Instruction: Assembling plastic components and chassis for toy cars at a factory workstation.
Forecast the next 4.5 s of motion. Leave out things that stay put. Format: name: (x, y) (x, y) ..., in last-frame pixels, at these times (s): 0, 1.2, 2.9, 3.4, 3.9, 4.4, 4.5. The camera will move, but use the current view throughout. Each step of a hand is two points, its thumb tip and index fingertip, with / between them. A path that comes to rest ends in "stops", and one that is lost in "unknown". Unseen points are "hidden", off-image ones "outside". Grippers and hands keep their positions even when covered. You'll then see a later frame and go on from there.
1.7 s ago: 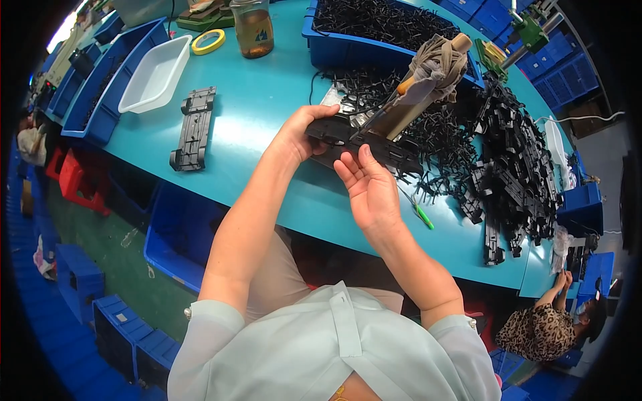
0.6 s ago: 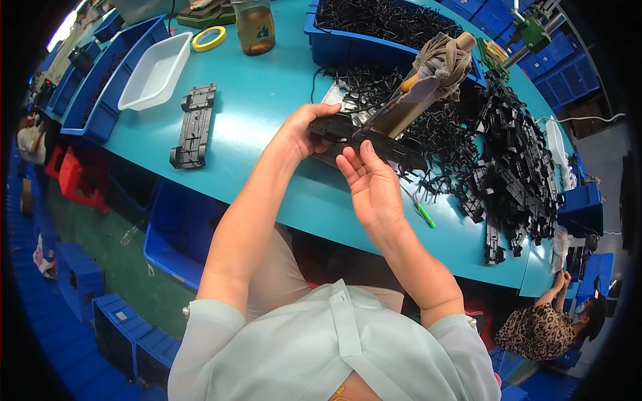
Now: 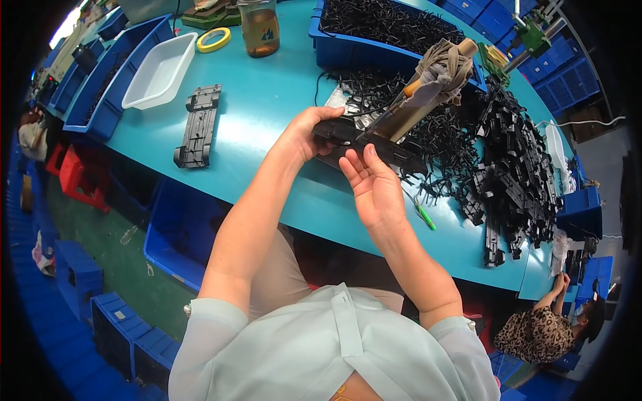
black toy car chassis: (368, 143) (369, 142) (329, 254) (341, 269) (346, 271) stops
left hand: (343, 108)/(339, 118) (344, 106)/(342, 118) (291, 198)/(311, 198) (329, 230)/(336, 226) (336, 235)/(343, 231) (331, 236)/(332, 232) (332, 234)/(335, 229)
right hand: (371, 146)/(363, 148) (373, 144)/(365, 148) (345, 244)/(335, 241) (354, 234)/(356, 233) (362, 235)/(366, 235) (361, 237)/(368, 239) (363, 236)/(369, 240)

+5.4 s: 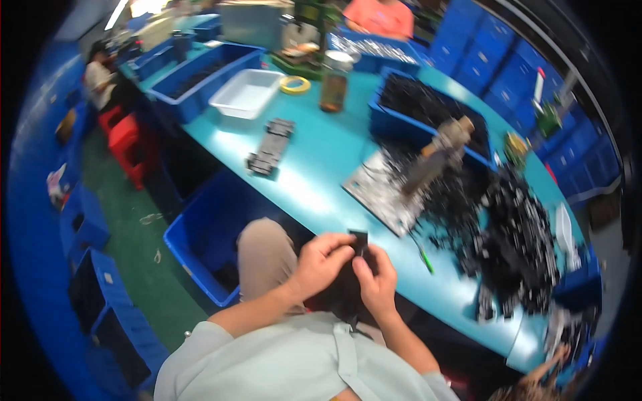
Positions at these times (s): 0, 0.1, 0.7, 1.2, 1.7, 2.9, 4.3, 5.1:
black toy car chassis: (346, 279) (356, 275) (358, 266) (361, 244) (365, 234) (364, 228) stops
left hand: (350, 251)/(356, 240) (349, 252)/(352, 232) (358, 226)/(362, 226) (368, 202)/(371, 204) (374, 192)/(375, 196) (378, 185)/(382, 193) (379, 179)/(384, 194) (366, 180)/(371, 189)
right hand: (356, 261)/(362, 245) (372, 255)/(368, 245) (388, 244)/(384, 235) (396, 227)/(393, 221) (401, 217)/(398, 211) (405, 211)/(400, 207) (406, 210)/(399, 213) (398, 204)/(391, 203)

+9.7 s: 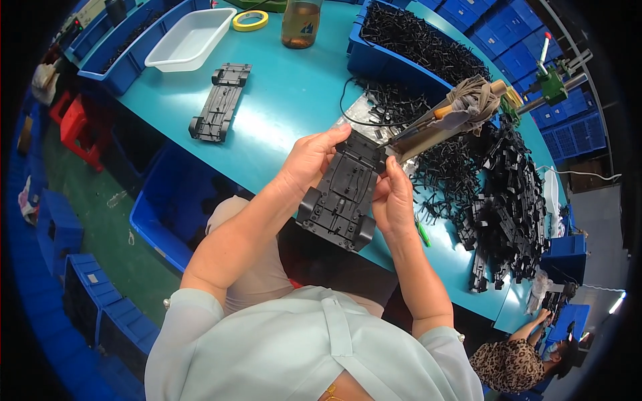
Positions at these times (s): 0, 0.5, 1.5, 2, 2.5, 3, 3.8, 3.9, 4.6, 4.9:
black toy car chassis: (347, 188) (352, 192) (326, 240) (254, 118) (238, 112) (253, 107) stops
black toy car chassis: (478, 272) (478, 272) (478, 272) (478, 272) (478, 272) (478, 272) (494, 268) (495, 271) (453, 267) (406, 280)
left hand: (343, 127)/(354, 139) (346, 131)/(355, 142) (331, 187)/(326, 196) (261, 68)/(256, 79) (234, 64)/(224, 74) (209, 71)/(209, 70) (267, 164)/(264, 151) (261, 156)/(257, 144) (374, 238)/(378, 216) (378, 271)/(384, 263)
right hand: (393, 159)/(377, 155) (391, 162)/(379, 160) (349, 201)/(347, 203) (435, 383)/(431, 393) outside (516, 276)/(524, 270) (491, 281)/(495, 277) (495, 285)/(499, 282) (488, 272)/(483, 269) (446, 249)/(438, 250)

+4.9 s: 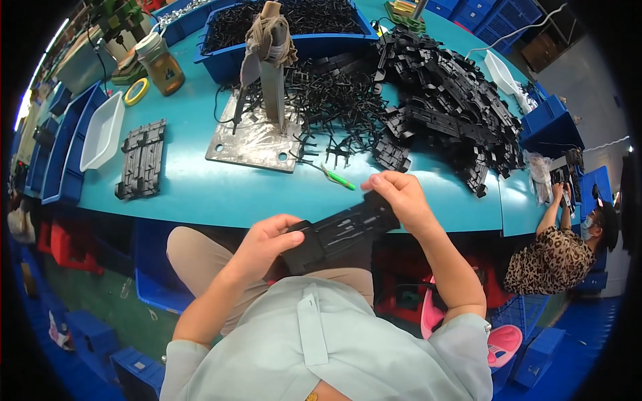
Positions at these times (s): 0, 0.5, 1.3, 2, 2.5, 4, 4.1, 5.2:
black toy car chassis: (339, 234) (277, 221) (280, 216) (287, 217) (279, 217) (266, 218) stops
small black plastic axle piece: hidden (345, 150) (356, 144) (369, 135) (354, 141) (324, 198) (322, 197) (263, 251)
left hand: (299, 237)/(309, 227) (238, 238)/(250, 234) (245, 238)/(258, 235) (250, 238)/(260, 235) (245, 242)/(257, 237) (250, 245)/(252, 233) (250, 244)/(252, 232) (254, 242)/(257, 238)
right hand: (373, 182)/(369, 188) (355, 156)/(353, 145) (365, 137)/(365, 134) (378, 130)/(374, 126) (362, 129)/(358, 127) (329, 200)/(328, 189) (328, 201)/(327, 190) (280, 251)/(266, 250)

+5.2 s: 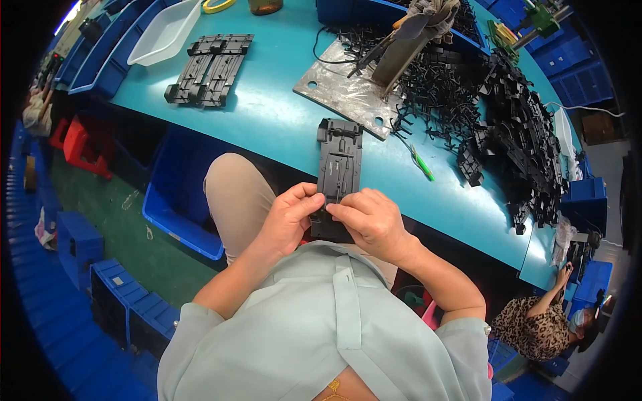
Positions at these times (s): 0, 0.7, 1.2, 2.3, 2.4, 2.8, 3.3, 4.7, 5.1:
black toy car chassis: (338, 176) (307, 167) (306, 168) (298, 163) (296, 162) (303, 166) (299, 161) (281, 145) (363, 185)
small black plastic axle piece: (328, 208) (311, 212) (310, 214) (308, 212) (308, 211) (310, 213) (310, 213) (292, 194) hidden
left hand: (319, 195)/(322, 192) (295, 196)/(295, 190) (298, 200)/(295, 196) (295, 204)/(288, 199) (294, 202)/(287, 197) (298, 208)/(291, 204) (296, 206)/(288, 199) (281, 181)/(277, 178) (328, 203)/(338, 181)
right hand: (344, 214)/(334, 208) (326, 201)/(324, 203) (322, 203)/(324, 209) (317, 200)/(320, 207) (318, 198)/(320, 205) (318, 198)/(320, 203) (320, 197)/(324, 204) (315, 199)/(320, 184) (335, 201)/(337, 184)

